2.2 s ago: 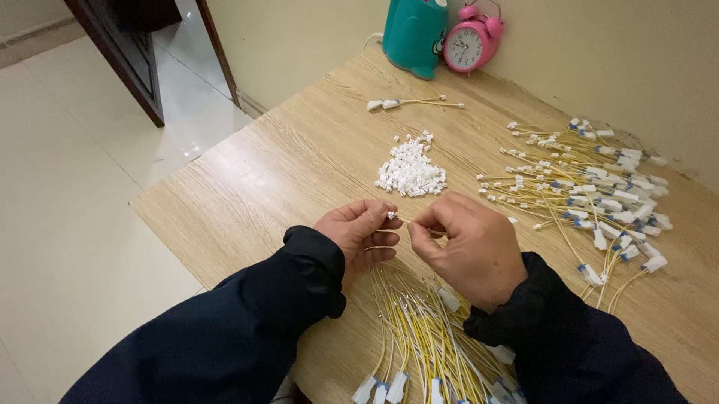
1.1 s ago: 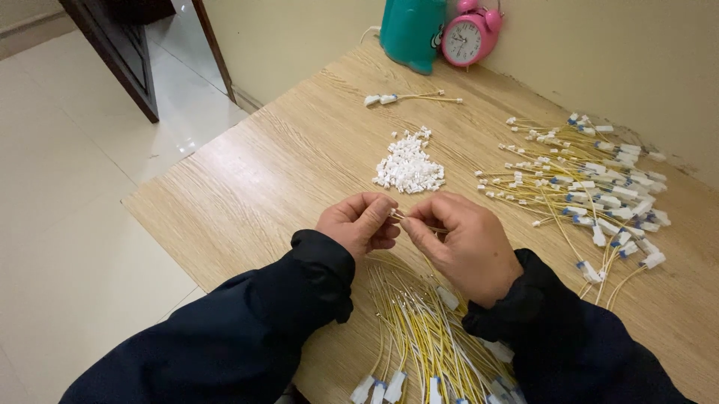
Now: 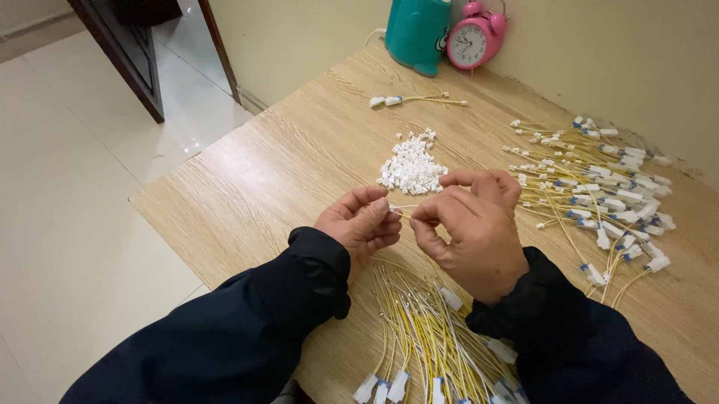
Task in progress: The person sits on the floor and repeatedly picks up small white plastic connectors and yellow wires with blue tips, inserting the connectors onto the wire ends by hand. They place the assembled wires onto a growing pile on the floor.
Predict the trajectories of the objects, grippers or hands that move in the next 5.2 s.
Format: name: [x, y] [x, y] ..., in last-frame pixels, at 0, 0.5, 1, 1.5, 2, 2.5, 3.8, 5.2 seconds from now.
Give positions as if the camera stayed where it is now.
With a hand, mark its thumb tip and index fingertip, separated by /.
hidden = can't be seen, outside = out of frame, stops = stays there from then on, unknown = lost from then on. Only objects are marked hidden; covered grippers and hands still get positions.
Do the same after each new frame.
yellow and white wire pair with blue-tipped plug: [425, 211] [424, 211] [424, 213] [426, 217] [425, 217] [426, 222] [520, 207] [520, 207]
small white plastic connector: [391, 208] [393, 209] [393, 213] [395, 219] [395, 219] [400, 224] [481, 196] [481, 196]
left hand: [384, 202]/[384, 195] [386, 204]/[384, 194] [389, 208]/[386, 197] [394, 215]/[391, 199] [394, 214]/[392, 201] [397, 219]/[394, 202] [385, 258]/[380, 249] [382, 224]/[377, 221]
right hand: [420, 210]/[416, 218] [420, 210]/[417, 217] [419, 214]/[418, 220] [422, 212]/[424, 224] [415, 212]/[421, 223] [406, 218]/[413, 228] [510, 299]/[509, 291] [445, 255]/[431, 253]

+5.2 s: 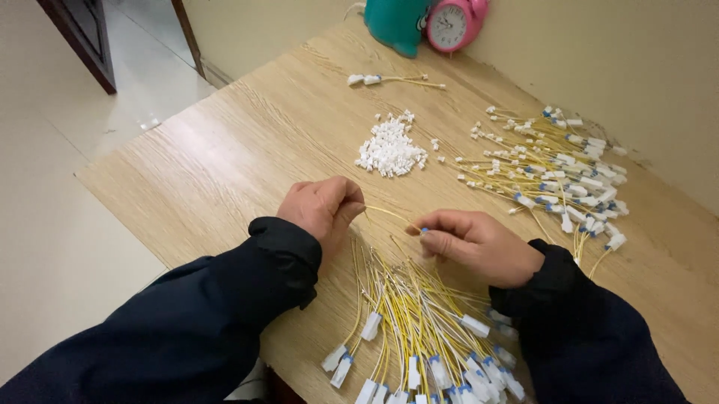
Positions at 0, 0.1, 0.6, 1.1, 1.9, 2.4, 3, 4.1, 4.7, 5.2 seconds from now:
yellow and white wire pair with blue-tipped plug: [399, 218] [403, 205] [418, 192] [415, 192] [405, 232] [435, 211] [430, 214] [447, 210] [443, 217] [443, 217]
left hand: [361, 204]/[355, 202] [363, 201]/[355, 185] [345, 177]/[354, 167] [346, 183]/[350, 173] [415, 234]/[414, 238] [385, 211]/[383, 218] [377, 205]/[379, 206] [370, 177]/[366, 170] [343, 185]/[342, 180] [326, 182]/[329, 180]
right hand: [422, 236]/[409, 233] [432, 223]/[423, 210] [466, 210]/[460, 187] [461, 217]/[459, 191] [426, 244]/[420, 225] [472, 218]/[473, 199] [436, 234]/[438, 197] [423, 198]/[418, 199] [416, 211]/[413, 205] [415, 213]/[413, 209]

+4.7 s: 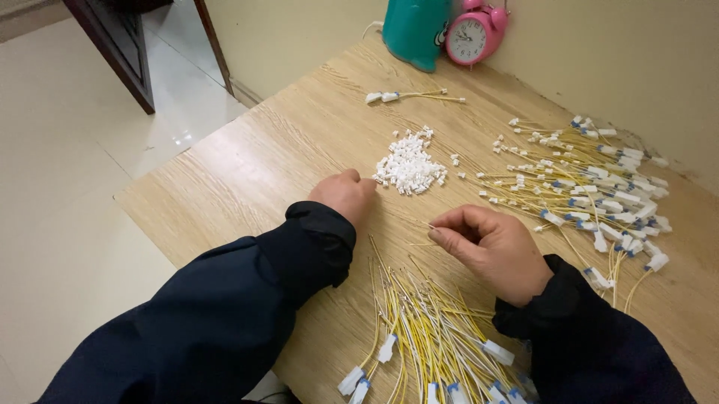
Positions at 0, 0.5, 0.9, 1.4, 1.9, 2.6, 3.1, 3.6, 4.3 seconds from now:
yellow and white wire pair with blue-tipped plug: [463, 236] [462, 237] [458, 241] [459, 241] [457, 243] [458, 243] [458, 243] [456, 244] [452, 247]
small white plastic connector: hidden hidden [398, 220] [406, 223] [407, 225] [409, 226] [410, 228] [408, 225] [415, 233]
left hand: [362, 201]/[361, 195] [345, 198]/[349, 195] [397, 221]/[408, 216] [402, 222]/[408, 215] [403, 224]/[410, 216] [405, 225]/[411, 218] [408, 227]/[412, 221] [405, 224]/[409, 219] [412, 232]/[408, 219]
right hand: [434, 230]/[431, 224] [433, 232]/[431, 228] [433, 234]/[428, 230] [435, 230]/[433, 232] [436, 229]/[430, 235] [438, 227]/[434, 240] [437, 229]/[437, 242] [430, 230]/[429, 238] [427, 235]/[426, 241]

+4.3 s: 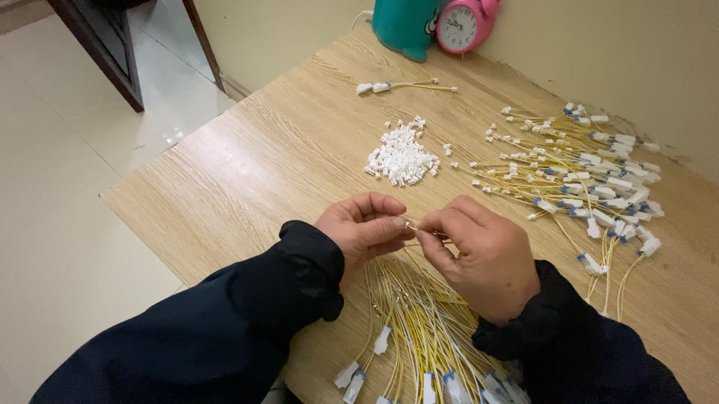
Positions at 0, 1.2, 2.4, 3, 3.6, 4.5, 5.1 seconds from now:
yellow and white wire pair with blue-tipped plug: [446, 238] [434, 217] [436, 224] [434, 225] [506, 189] hidden hidden
small white plastic connector: [409, 224] [394, 208] [404, 217] [407, 220] [473, 183] hidden hidden
left hand: [406, 224]/[402, 211] [389, 208]/[381, 200] [395, 219]/[390, 207] [398, 220]/[393, 208] [384, 212]/[379, 198] [380, 220]/[381, 203] [369, 212]/[371, 194]
right hand: [420, 226]/[420, 232] [418, 231]/[415, 223] [421, 216]/[427, 229] [424, 214]/[426, 235] [495, 181]/[501, 174] [443, 154]/[445, 150] [419, 185]/[416, 174]

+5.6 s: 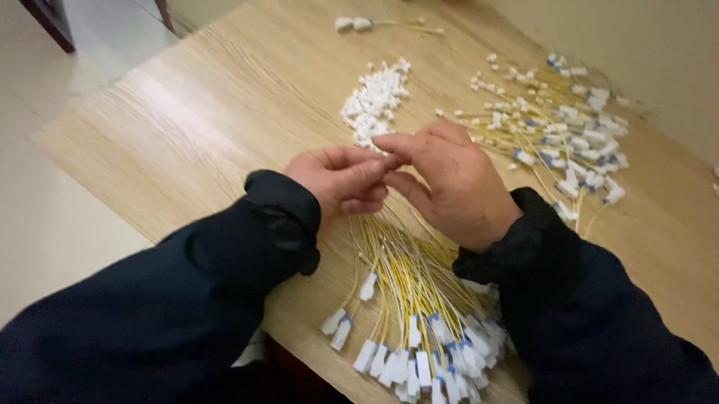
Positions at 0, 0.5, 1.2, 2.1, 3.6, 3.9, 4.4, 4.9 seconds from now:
yellow and white wire pair with blue-tipped plug: hidden [468, 256] [507, 212] [436, 179] [452, 190] [463, 179] [487, 165] [490, 163]
left hand: [381, 165]/[386, 165] [360, 167]/[364, 159] [378, 171]/[386, 147] [441, 200]/[436, 176] [409, 195]/[409, 189] [419, 179]/[418, 180] [410, 147]/[408, 136] [419, 135]/[419, 124]
right hand: [381, 173]/[381, 142] [490, 267]/[490, 252] [542, 213]/[546, 206] [465, 194]/[478, 160] [422, 183]/[418, 197] [443, 166]/[436, 179] [458, 154]/[458, 151] [455, 156]/[454, 147]

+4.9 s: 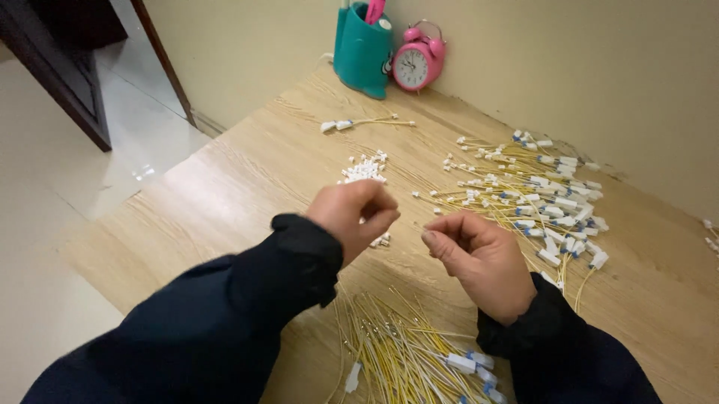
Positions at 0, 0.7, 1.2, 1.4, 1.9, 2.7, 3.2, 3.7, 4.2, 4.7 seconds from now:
yellow and white wire pair with blue-tipped plug: [458, 241] [426, 273] [428, 268] [428, 267] [428, 267] [428, 269] [419, 258] [413, 254] stops
small white plastic connector: hidden [380, 247] [384, 253] [384, 254] [386, 255] [391, 262] [378, 249] [381, 252] stops
left hand: [395, 218]/[395, 207] [375, 250]/[377, 239] [379, 255]/[382, 243] [379, 255]/[381, 244] [381, 257]/[383, 245] [389, 266]/[384, 242] [374, 254]/[371, 235] [377, 256]/[373, 237] stops
right hand: [425, 237]/[425, 229] [398, 258]/[396, 265] [401, 257]/[399, 263] [401, 257]/[399, 263] [404, 256]/[401, 264] [405, 263]/[404, 270] [403, 258]/[394, 260] [400, 261]/[401, 266] [403, 254]/[408, 264] [405, 253]/[412, 265]

